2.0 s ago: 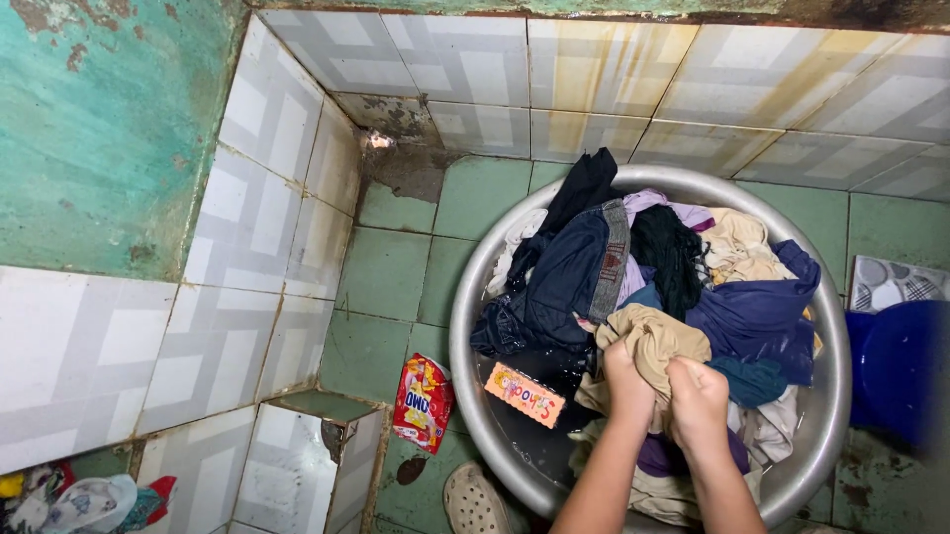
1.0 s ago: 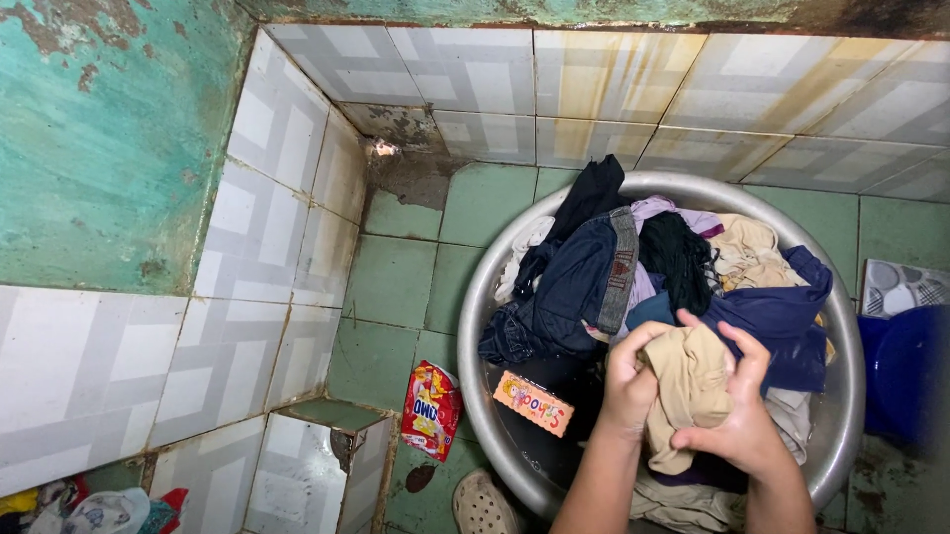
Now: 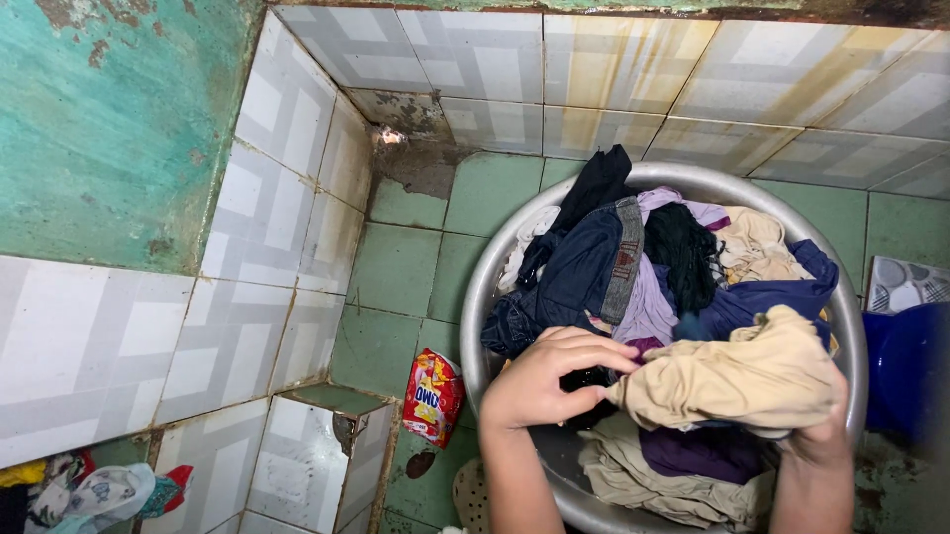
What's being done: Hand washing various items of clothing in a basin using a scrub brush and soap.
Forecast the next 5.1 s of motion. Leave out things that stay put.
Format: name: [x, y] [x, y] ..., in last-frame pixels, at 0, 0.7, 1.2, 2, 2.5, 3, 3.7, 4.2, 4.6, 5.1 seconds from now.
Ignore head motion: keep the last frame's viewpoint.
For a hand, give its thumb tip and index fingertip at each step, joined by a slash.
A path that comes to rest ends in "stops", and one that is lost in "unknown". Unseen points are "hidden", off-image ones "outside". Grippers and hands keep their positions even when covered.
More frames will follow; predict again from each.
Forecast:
beige and teal shirt: [735, 378] [776, 383] [816, 318] [731, 367] [745, 371] [656, 327] [723, 348] [725, 371] [671, 352] [678, 344]
left hand: [614, 408]/[631, 366] [712, 401]/[715, 370] [664, 339]/[662, 283] [731, 376]/[706, 314] [740, 372]/[735, 353] [628, 329]/[626, 312] [628, 347]/[675, 314] [759, 372]/[723, 365] [648, 316]/[650, 325] [602, 325]/[622, 279]
right hand: [770, 399]/[762, 336] [789, 396]/[784, 350] [813, 366]/[821, 321] [773, 384]/[728, 291] [761, 398]/[736, 339] [685, 322]/[670, 311] [821, 360]/[823, 299] [774, 351]/[748, 363] [737, 341]/[712, 360] [748, 356]/[760, 327]

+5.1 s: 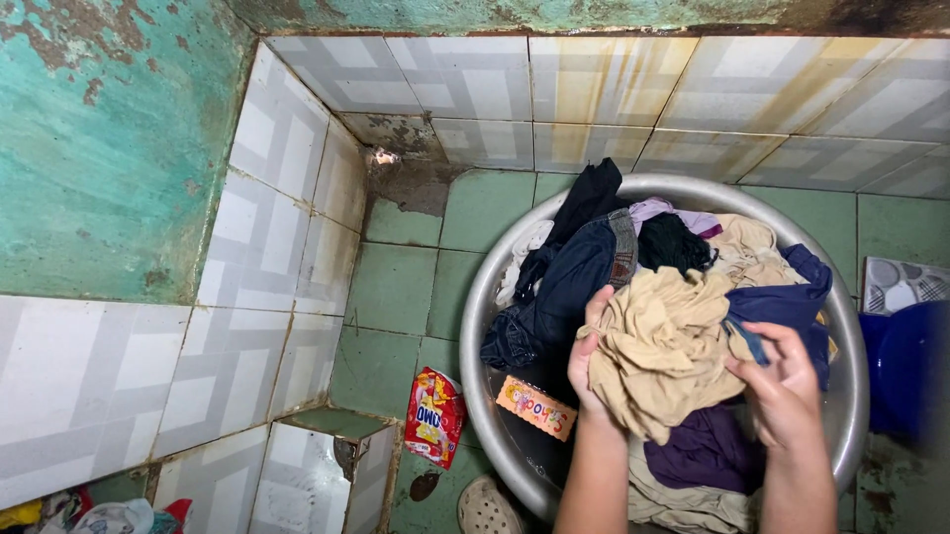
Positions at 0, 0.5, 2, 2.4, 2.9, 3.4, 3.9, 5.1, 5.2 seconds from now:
beige and teal shirt: [668, 350] [669, 340] [716, 365] [638, 340] [669, 366] [575, 417] [647, 343] [615, 349] [625, 349]
orange scrub brush: [536, 408] [533, 401] [520, 321] [706, 365] [598, 289] [491, 306] [632, 321] [650, 333] [674, 360]
left hand: [591, 335]/[609, 288] [586, 383]/[542, 357] [542, 335]/[535, 296] [727, 384]/[724, 345] [622, 310]/[599, 265] [544, 313]/[515, 288] [661, 357]/[645, 304] [678, 366]/[675, 330] [692, 379]/[695, 339]
right hand: [738, 359]/[748, 330] [694, 355]/[740, 329] [868, 410]/[831, 373] [773, 395]/[772, 397] [761, 379]/[745, 365] [638, 465]/[652, 411] [743, 351]/[718, 332] [738, 363]/[726, 346] [742, 366]/[742, 355]

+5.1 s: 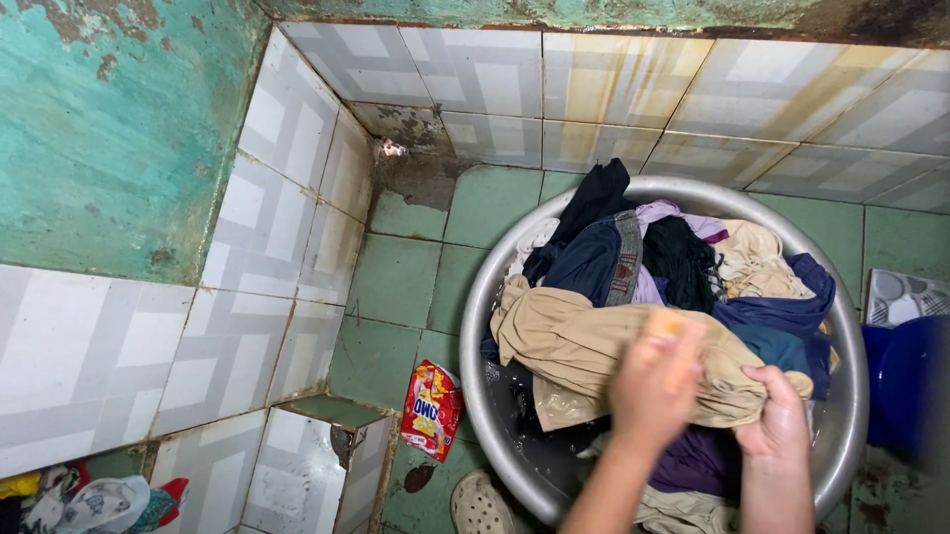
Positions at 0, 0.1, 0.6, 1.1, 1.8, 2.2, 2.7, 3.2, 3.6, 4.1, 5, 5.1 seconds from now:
beige and teal shirt: [623, 350] [634, 350] [623, 349] [662, 352] [621, 344] [676, 359] [667, 359] [638, 353] [665, 362] [660, 366] [671, 387] [661, 380]
orange scrub brush: [663, 335] [686, 363] [683, 362] [558, 321] [666, 342] [516, 313] [632, 329] [714, 370] [538, 336] [532, 311] [547, 305] [513, 307]
left hand: [690, 369]/[689, 332] [703, 383]/[709, 342] [696, 390]/[717, 357] [588, 338]/[573, 302] [687, 371]/[688, 337] [547, 322]/[535, 291] [644, 346]/[663, 315] [737, 402]/[752, 365] [561, 352]/[546, 319] [545, 318]/[527, 283] [569, 314]/[564, 291] [539, 310]/[522, 282]
right hand: [749, 368]/[736, 350] [753, 372]/[752, 360] [734, 371]/[738, 358] [765, 360]/[784, 341] [747, 359]/[771, 360] [802, 368]/[809, 363] [755, 396]/[761, 381] [775, 368]/[753, 351] [793, 373]/[772, 357] [784, 393]/[786, 389] [798, 420]/[810, 384] [788, 411]/[802, 384]

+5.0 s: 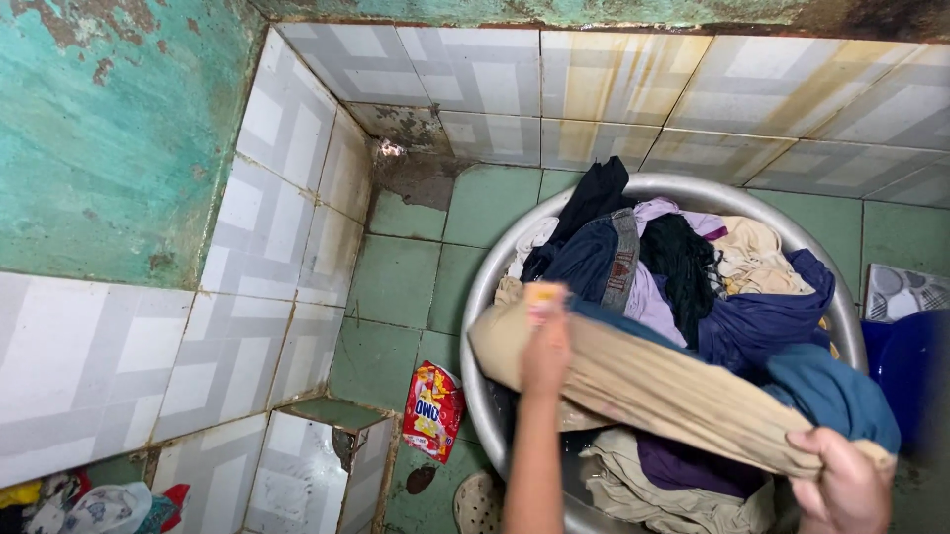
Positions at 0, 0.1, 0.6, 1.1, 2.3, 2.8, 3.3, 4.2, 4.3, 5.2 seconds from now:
beige and teal shirt: [668, 389] [658, 382] [674, 372] [637, 364] [747, 448] [666, 382] [655, 372] [619, 375] [655, 373] [650, 368]
orange scrub brush: [545, 309] [510, 310] [598, 284] [565, 258] [565, 258] [565, 258] [561, 255] [684, 357] [601, 316] [626, 324]
left hand: [566, 318]/[561, 294] [536, 314]/[519, 286] [613, 306]/[573, 256] [605, 386]/[597, 378] [698, 366]/[696, 366] [639, 375]/[651, 331] [571, 292]/[534, 251] [701, 384]/[695, 341] [601, 345]/[609, 308] [640, 349]/[627, 310]
right hand: [794, 421]/[805, 384] [784, 412]/[798, 385] [812, 353]/[829, 347] [733, 391]/[723, 362] unknown

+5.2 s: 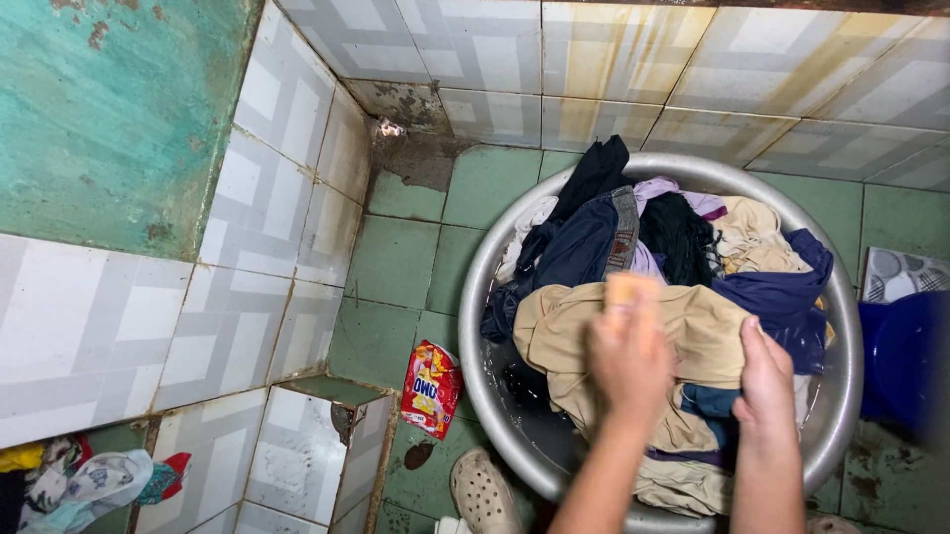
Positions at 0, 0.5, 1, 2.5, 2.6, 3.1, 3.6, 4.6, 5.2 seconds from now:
beige and teal shirt: [653, 349] [660, 361] [667, 359] [658, 352] [656, 349] [627, 347] [625, 347] [662, 357] [658, 354]
orange scrub brush: [631, 304] [551, 301] [501, 314] [541, 329] [543, 328] [680, 349] [687, 343] [646, 322] [588, 303]
left hand: [645, 329]/[633, 290] [585, 320]/[561, 287] [550, 321]/[527, 291] [564, 333]/[542, 307] [567, 332]/[544, 309] [690, 368]/[702, 332] [681, 352]/[685, 326] [646, 333]/[647, 302] [607, 325]/[609, 295]
right hand: [757, 321]/[734, 319] [789, 320]/[766, 316] [807, 326]/[784, 323] [788, 329]/[764, 326] [774, 322]/[750, 320] [768, 327]/[746, 325] [771, 330]/[749, 329] [772, 337]/[746, 338] [786, 344]/[759, 341]

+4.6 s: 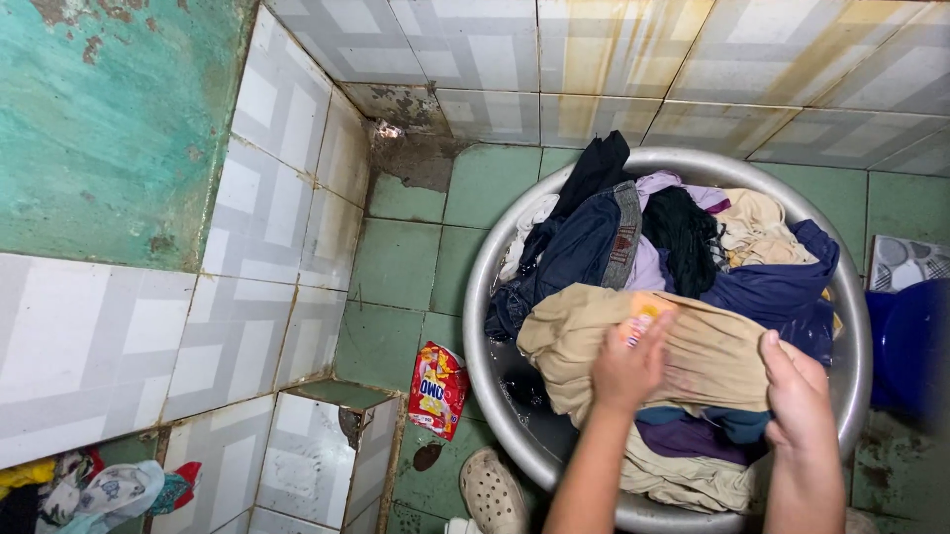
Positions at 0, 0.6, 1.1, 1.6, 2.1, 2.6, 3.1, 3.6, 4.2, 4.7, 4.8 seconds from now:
beige and teal shirt: [661, 356] [657, 353] [654, 353] [652, 359] [654, 368] [630, 352] [603, 351] [651, 355] [631, 347] [622, 362] [659, 363]
orange scrub brush: [644, 322] [586, 304] [598, 318] [596, 322] [602, 327] [721, 338] [666, 331] [583, 323] [506, 248] stops
left hand: [644, 332]/[645, 302] [606, 325]/[607, 294] [619, 334]/[614, 312] [608, 338]/[608, 307] [596, 330]/[585, 304] [619, 329]/[597, 297] [602, 325]/[573, 295] [598, 331]/[582, 298] [606, 340]/[574, 268] [625, 351]/[654, 341] [633, 354]/[638, 317]
right hand: [770, 334]/[744, 336] [784, 342]/[757, 339] [768, 335]/[742, 335] [771, 339]/[745, 338] [781, 348]/[759, 347] [806, 329]/[784, 330] [782, 327]/[759, 330] [820, 327]/[793, 328] [701, 343]/[734, 333] [654, 428]/[666, 381] [688, 417]/[724, 339]

